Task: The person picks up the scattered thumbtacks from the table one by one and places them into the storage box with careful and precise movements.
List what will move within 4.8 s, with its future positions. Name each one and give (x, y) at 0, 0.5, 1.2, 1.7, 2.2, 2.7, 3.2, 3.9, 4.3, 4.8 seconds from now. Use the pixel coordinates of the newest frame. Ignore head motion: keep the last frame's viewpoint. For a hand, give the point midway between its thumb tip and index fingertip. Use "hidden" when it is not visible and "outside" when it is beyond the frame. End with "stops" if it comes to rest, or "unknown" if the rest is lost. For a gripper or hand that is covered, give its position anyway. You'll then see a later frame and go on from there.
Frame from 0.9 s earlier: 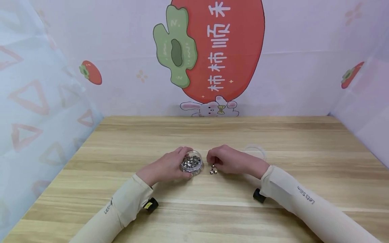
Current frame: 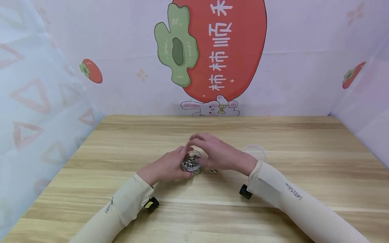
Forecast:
right hand: (188, 156) (196, 161) (210, 175) (204, 166) (186, 157) (190, 158) (206, 162) (208, 166) (194, 155) (190, 155)

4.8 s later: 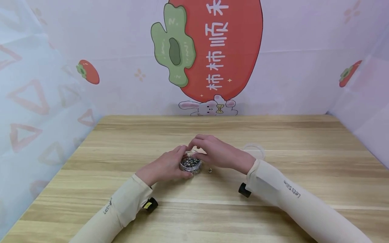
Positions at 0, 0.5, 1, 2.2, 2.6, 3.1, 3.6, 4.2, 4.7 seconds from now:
clear round storage box of thumbtacks: (191, 163) (191, 163) (191, 163) (191, 163) (191, 163) (191, 163) (194, 162) (217, 171) (227, 177)
left hand: (188, 166) (189, 164) (189, 164) (189, 164) (189, 162) (189, 163) (192, 164) (216, 173) (225, 180)
right hand: (187, 155) (197, 163) (203, 172) (192, 159) (184, 156) (186, 159) (229, 156) (248, 156) (249, 154)

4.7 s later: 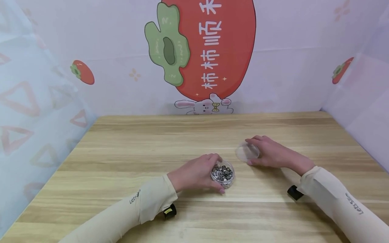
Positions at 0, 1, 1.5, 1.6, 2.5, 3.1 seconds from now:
clear round plastic lid: (248, 153) (241, 160) (226, 170) (224, 172) (222, 173) (220, 172)
right hand: (244, 152) (236, 161) (221, 174) (219, 175) stops

